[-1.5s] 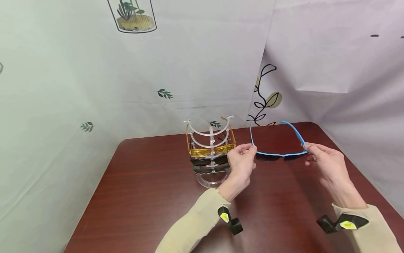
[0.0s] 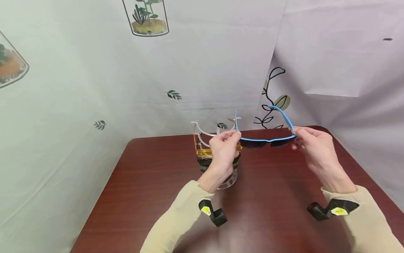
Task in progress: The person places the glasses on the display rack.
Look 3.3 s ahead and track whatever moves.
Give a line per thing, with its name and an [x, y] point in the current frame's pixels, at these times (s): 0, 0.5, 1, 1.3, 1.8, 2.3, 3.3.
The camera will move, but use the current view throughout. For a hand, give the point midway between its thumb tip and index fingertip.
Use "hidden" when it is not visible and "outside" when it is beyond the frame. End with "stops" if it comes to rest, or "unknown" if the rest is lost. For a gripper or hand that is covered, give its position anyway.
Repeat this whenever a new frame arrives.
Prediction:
blue-framed sunglasses: [269, 142] [263, 139] [250, 137] [242, 136] [230, 135] [224, 135] [221, 138]
left hand: [239, 133] [233, 130] [220, 128] [212, 129] [201, 128] [197, 129] [195, 133]
right hand: [292, 129] [285, 126] [271, 123] [263, 124] [250, 123] [244, 124] [241, 128]

